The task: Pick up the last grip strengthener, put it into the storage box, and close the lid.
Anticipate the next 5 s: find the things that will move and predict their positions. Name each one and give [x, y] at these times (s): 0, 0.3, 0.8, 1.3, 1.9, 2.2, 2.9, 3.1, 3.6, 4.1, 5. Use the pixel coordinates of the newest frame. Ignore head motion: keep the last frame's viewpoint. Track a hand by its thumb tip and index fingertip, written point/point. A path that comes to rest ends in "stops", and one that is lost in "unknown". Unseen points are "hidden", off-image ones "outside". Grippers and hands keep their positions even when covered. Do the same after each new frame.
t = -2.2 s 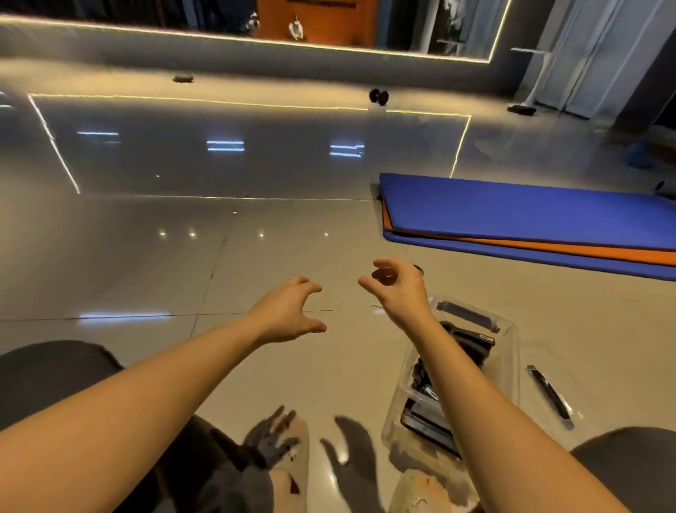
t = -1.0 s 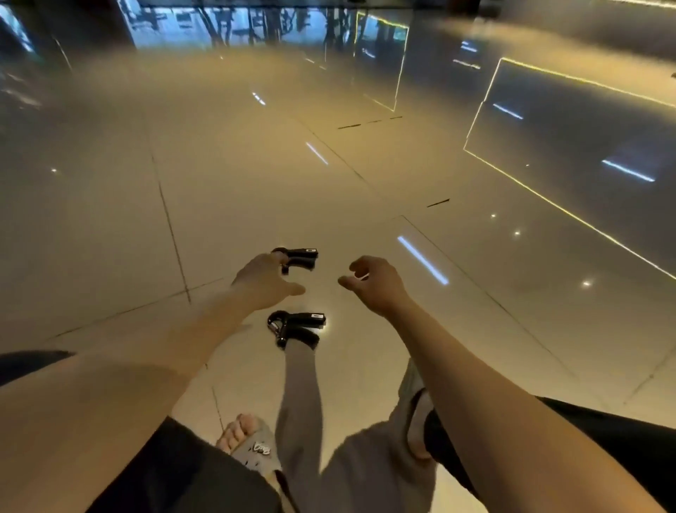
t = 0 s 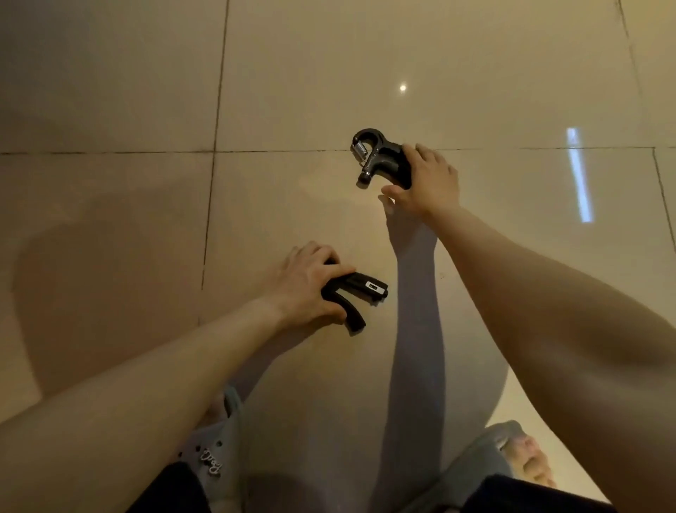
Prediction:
black grip strengthener: [384, 160] [384, 163] [455, 178] outside hidden hidden hidden hidden hidden hidden outside
black grip strengthener: [343, 293] [332, 263] [359, 248] [520, 472] hidden hidden hidden hidden hidden hidden hidden
left hand: [351, 311]/[353, 264] [350, 282]/[332, 241] [378, 266]/[363, 218] [543, 493]/[545, 345] unknown
right hand: [386, 188]/[405, 151] [384, 189]/[405, 166] [450, 203]/[473, 198] outside unknown

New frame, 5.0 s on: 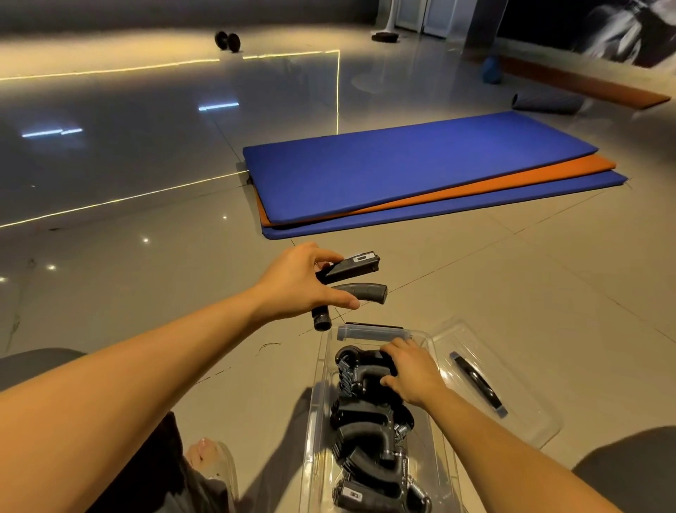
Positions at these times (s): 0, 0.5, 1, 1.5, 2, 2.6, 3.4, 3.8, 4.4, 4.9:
black grip strengthener: [341, 282] [359, 282] [383, 260] [358, 266] [372, 269] [383, 267] [407, 307] [400, 314] [376, 402] [378, 420]
left hand: [362, 296]/[346, 257] [379, 298]/[362, 257] [389, 261]/[370, 232] [346, 243]/[348, 244] [368, 244]/[369, 241] [382, 239]/[383, 238] [417, 331]/[428, 289] [401, 328]/[409, 284] [368, 416]/[361, 382] [371, 432]/[368, 391]
right hand: [380, 378]/[381, 347] [407, 250]/[399, 268] [411, 265]/[404, 266] [389, 267]/[388, 267] [360, 272]/[368, 261] [381, 272]/[385, 266] [419, 289]/[416, 295] [427, 293]/[415, 306] [403, 389]/[412, 406] [469, 390]/[467, 386]

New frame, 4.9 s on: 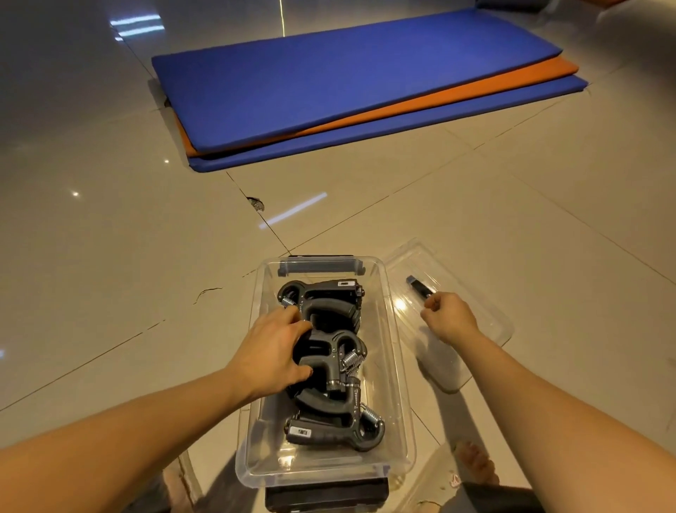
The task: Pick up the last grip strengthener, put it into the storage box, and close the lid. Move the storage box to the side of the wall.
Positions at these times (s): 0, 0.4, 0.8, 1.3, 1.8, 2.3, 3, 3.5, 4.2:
clear lid with black handle: [437, 307] [436, 304] [438, 303] [439, 304] [443, 255] [328, 359] [328, 359] [395, 400] [403, 398]
clear plastic storage box: [324, 376] [324, 376] [324, 376] [324, 376] [324, 376] [325, 385] [330, 382] [382, 409] [386, 407]
left hand: [319, 368]/[316, 327] [329, 363]/[327, 323] [333, 366]/[329, 324] [336, 370]/[326, 324] [280, 290]/[277, 274] [245, 277]/[258, 281] [273, 310]/[262, 309] [330, 370]/[304, 374] [331, 320]/[326, 303]
right hand: [425, 312]/[423, 308] [428, 312]/[432, 304] [431, 307]/[434, 300] [433, 304]/[440, 302] [441, 242]/[457, 247] [323, 332]/[343, 335] [374, 382]/[413, 368] [452, 486]/outside [469, 499]/outside

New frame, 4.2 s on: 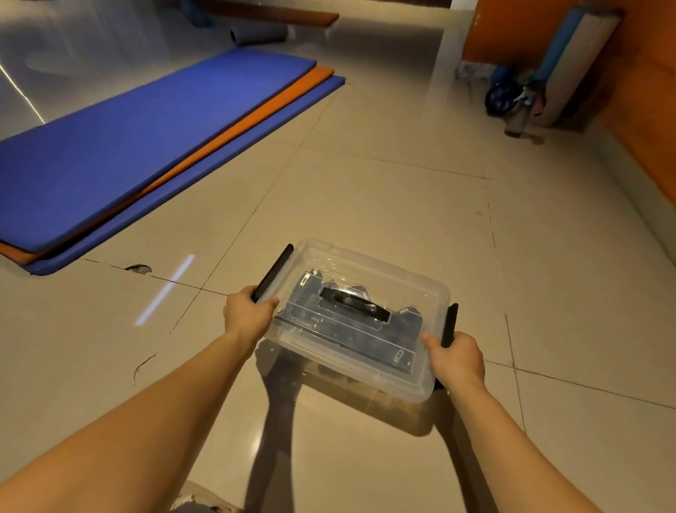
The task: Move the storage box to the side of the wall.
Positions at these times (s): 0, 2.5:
clear lid with black handle: [355, 308] outside
clear plastic storage box: [351, 333] outside
left hand: [275, 297]/[263, 291] outside
right hand: [425, 333]/[435, 344] outside

